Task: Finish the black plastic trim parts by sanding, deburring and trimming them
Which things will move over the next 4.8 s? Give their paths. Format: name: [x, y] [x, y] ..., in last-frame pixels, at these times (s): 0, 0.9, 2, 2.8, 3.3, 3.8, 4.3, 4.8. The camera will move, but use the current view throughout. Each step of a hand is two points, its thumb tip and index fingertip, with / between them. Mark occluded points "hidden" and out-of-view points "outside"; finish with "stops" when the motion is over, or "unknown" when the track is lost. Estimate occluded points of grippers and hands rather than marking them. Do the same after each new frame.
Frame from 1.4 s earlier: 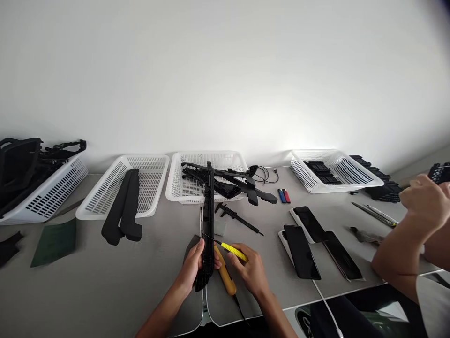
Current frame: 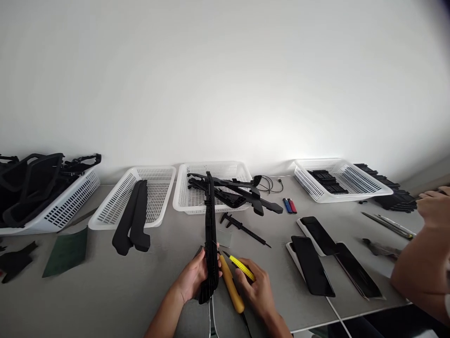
long black plastic trim part: [210, 238] [212, 238] [211, 240] [210, 240] [215, 225] [213, 226] [211, 229] [210, 228]
yellow utility knife: [238, 264] [244, 267] [243, 254] [240, 248] [239, 248] [236, 258] [239, 262] [240, 263]
left hand: [206, 247]/[219, 246] [208, 246]/[219, 244] [207, 246]/[218, 244] [206, 245]/[215, 252] [209, 254]/[213, 251] [208, 252]/[212, 254] [212, 259]/[214, 254] [213, 260]/[216, 252]
right hand: [237, 270]/[233, 268] [241, 273]/[238, 270] [241, 260]/[238, 259] [238, 253]/[235, 252] [237, 252]/[234, 253] [237, 262]/[234, 263] [238, 267]/[238, 261] [238, 269]/[238, 267]

